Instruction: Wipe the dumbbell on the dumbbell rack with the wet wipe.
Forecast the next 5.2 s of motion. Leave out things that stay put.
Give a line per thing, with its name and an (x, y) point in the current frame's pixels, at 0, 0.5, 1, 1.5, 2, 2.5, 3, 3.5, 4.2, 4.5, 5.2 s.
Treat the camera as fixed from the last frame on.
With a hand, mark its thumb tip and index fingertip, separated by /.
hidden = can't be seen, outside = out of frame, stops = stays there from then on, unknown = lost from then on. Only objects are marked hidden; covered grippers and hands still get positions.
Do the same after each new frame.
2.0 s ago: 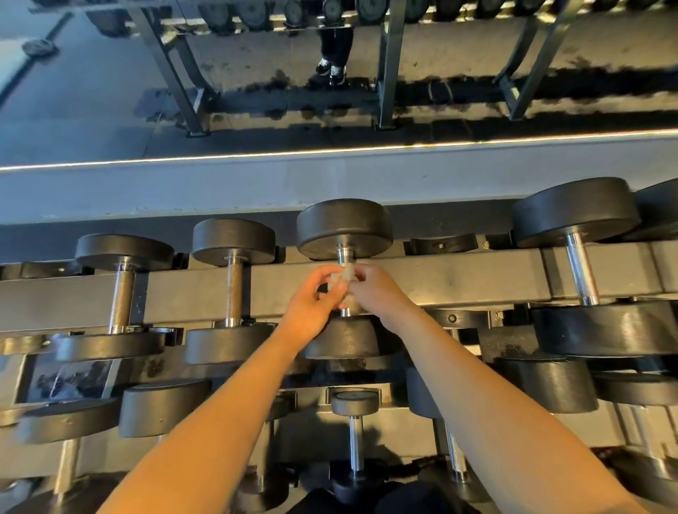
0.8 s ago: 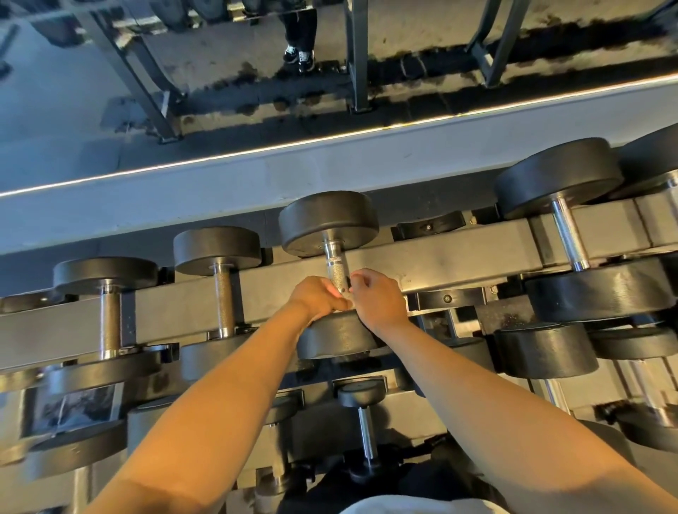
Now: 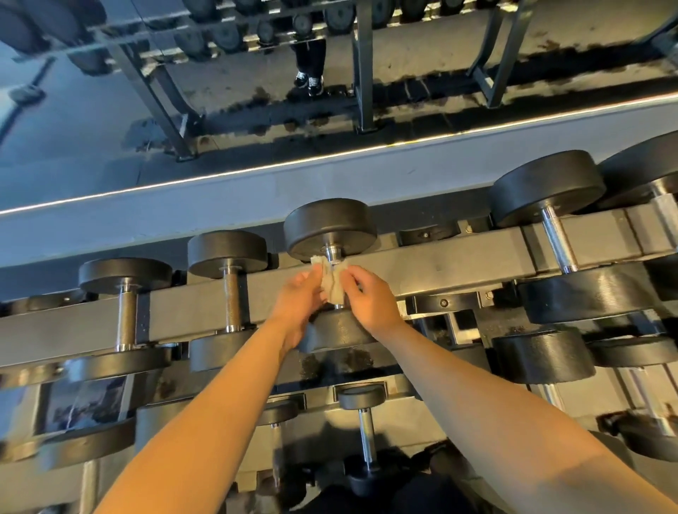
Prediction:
white wet wipe: (331, 279) (319, 355) (324, 476) outside outside outside outside outside outside outside outside
left hand: (318, 265)/(336, 276) (285, 353)/(312, 350) (307, 503)/(300, 467) outside outside outside outside/(366, 511) outside/(371, 493) outside outside/(377, 503) outside
right hand: (343, 271)/(339, 285) (341, 354)/(327, 350) (347, 459)/(325, 460) outside/(337, 513) outside/(386, 501) outside/(425, 479) (443, 511)/(431, 464) (462, 511)/(450, 464) outside/(447, 496) outside/(418, 477) (417, 502)/(412, 504)

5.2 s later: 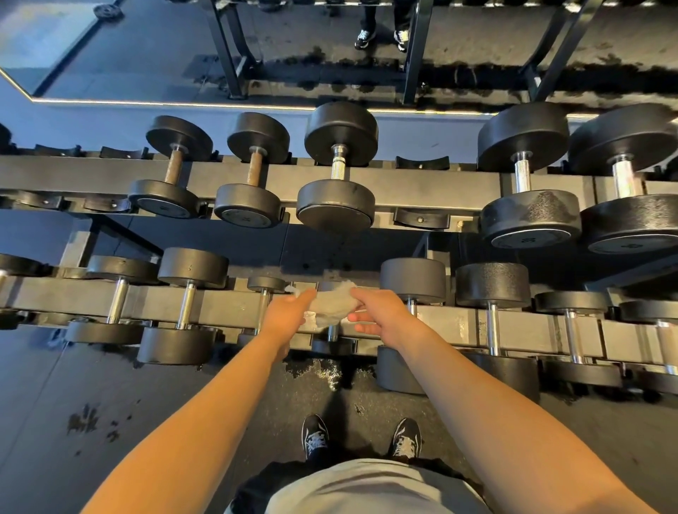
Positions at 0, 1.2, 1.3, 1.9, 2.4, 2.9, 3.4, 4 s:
white wet wipe: (332, 304) (331, 289) (332, 289) (324, 287) (313, 293) (313, 312) (322, 303) (331, 331)
left hand: (314, 290)/(313, 300) (312, 280)/(320, 277) (313, 291)/(314, 275) (300, 289)/(298, 265) (302, 298)/(302, 275) (306, 302)/(304, 304) (324, 304)/(325, 301) (331, 330)/(336, 332)
right hand: (350, 292)/(348, 300) (342, 303)/(332, 257) (342, 288)/(339, 255) (348, 287)/(341, 258) (319, 297)/(323, 278) (319, 301)/(320, 301) (344, 304)/(338, 306) (343, 319)/(338, 315)

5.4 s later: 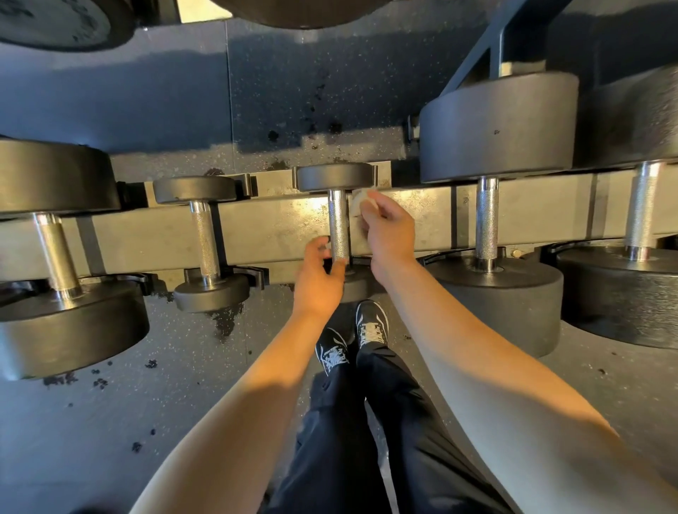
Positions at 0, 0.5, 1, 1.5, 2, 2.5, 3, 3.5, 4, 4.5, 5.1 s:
white wet wipe: (361, 203) (346, 243) (367, 220) (352, 252) (355, 233) (357, 214) (351, 225) (355, 239) (332, 220) (332, 232) (333, 247)
left hand: (343, 260)/(327, 239) (317, 263)/(336, 244) (317, 264)/(329, 243) (316, 265)/(331, 242) (315, 267)/(328, 243) (317, 266)/(329, 243) (319, 265)/(331, 242) (316, 268)/(327, 243) (318, 266)/(318, 238) (316, 263)/(316, 242) (338, 252)/(338, 236)
right hand: (363, 208)/(366, 194) (344, 247)/(341, 251) (367, 222)/(367, 231) (356, 261)/(357, 270) (350, 230)/(348, 232) (344, 210)/(340, 205) (347, 211)/(332, 214) (354, 255)/(348, 263) (336, 235)/(327, 226) (340, 208)/(329, 190) (342, 256)/(335, 240)

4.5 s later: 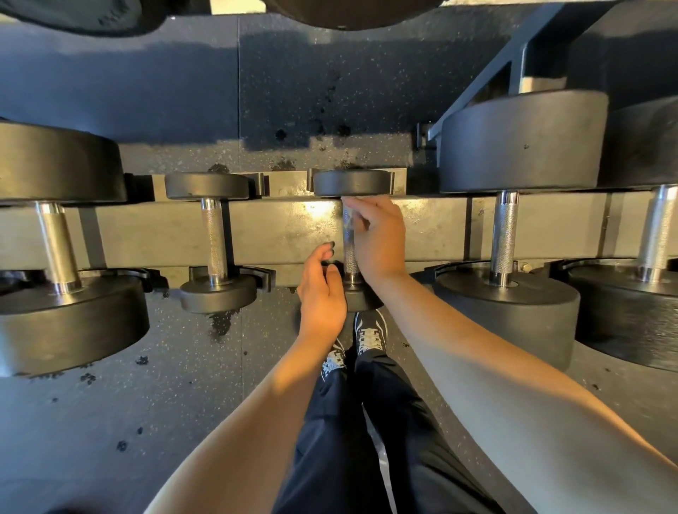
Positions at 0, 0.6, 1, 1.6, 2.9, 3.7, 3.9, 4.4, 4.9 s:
white wet wipe: (347, 238) (347, 253) (346, 209) (344, 268) outside outside outside outside outside
left hand: (328, 268)/(328, 246) (352, 258)/(353, 242) (357, 206)/(349, 207) (351, 273)/(351, 275) outside outside outside outside outside
right hand: (357, 214)/(347, 195) (356, 263)/(350, 246) (375, 247)/(372, 234) (366, 265)/(360, 243) outside outside outside outside outside

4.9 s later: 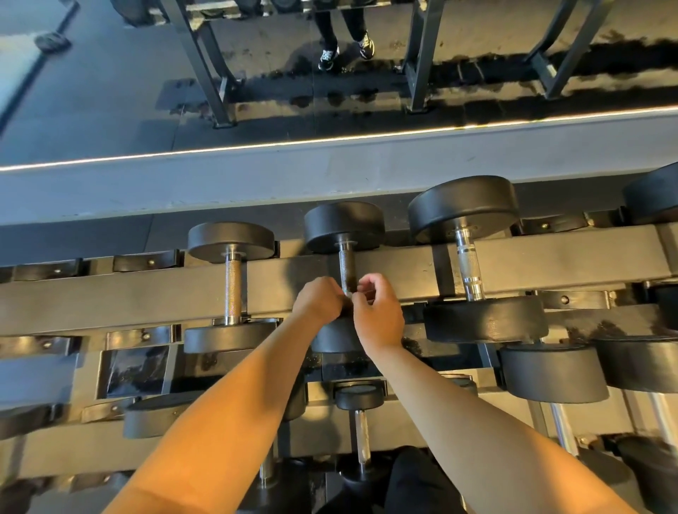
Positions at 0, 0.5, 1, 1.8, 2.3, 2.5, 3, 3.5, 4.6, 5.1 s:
white wet wipe: (346, 277) (345, 280) (350, 264) (358, 286) (357, 249) (361, 266) (377, 262) hidden hidden hidden
left hand: (337, 297)/(341, 299) (341, 275)/(345, 266) (327, 296)/(335, 280) (327, 294)/(338, 279) (327, 293)/(338, 278) (326, 293)/(338, 280) (328, 292)/(338, 279) (330, 292)/(342, 279) (321, 298)/(332, 282) (323, 292)/(332, 278)
right hand: (356, 291)/(357, 281) (364, 277)/(354, 269) (352, 273)/(349, 267) (360, 287)/(360, 291) (355, 247)/(348, 255) (358, 265)/(352, 270) (373, 263)/(375, 262) (340, 252)/(334, 245) (356, 308)/(359, 310) (345, 306)/(363, 303)

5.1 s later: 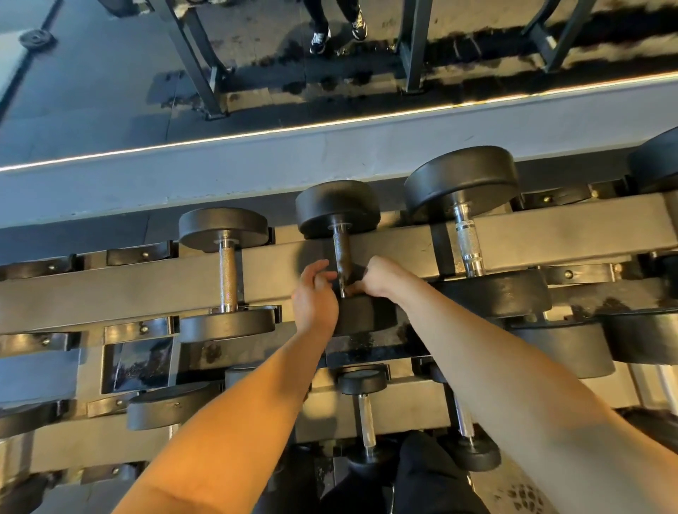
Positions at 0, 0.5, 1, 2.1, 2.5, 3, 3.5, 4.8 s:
left hand: (319, 276)/(328, 261) (325, 272)/(331, 265) (347, 289)/(353, 280) (329, 284)/(342, 284) (339, 249)/(355, 251) (345, 287)/(347, 296) (334, 281)/(335, 286) (297, 340)/(308, 339)
right hand: (342, 289)/(361, 285) (366, 259)/(358, 260) (367, 269)/(360, 261) (357, 264)/(349, 252) (359, 260)/(350, 255) (360, 263)/(353, 253) (362, 259)/(353, 251) (368, 340)/(364, 315)

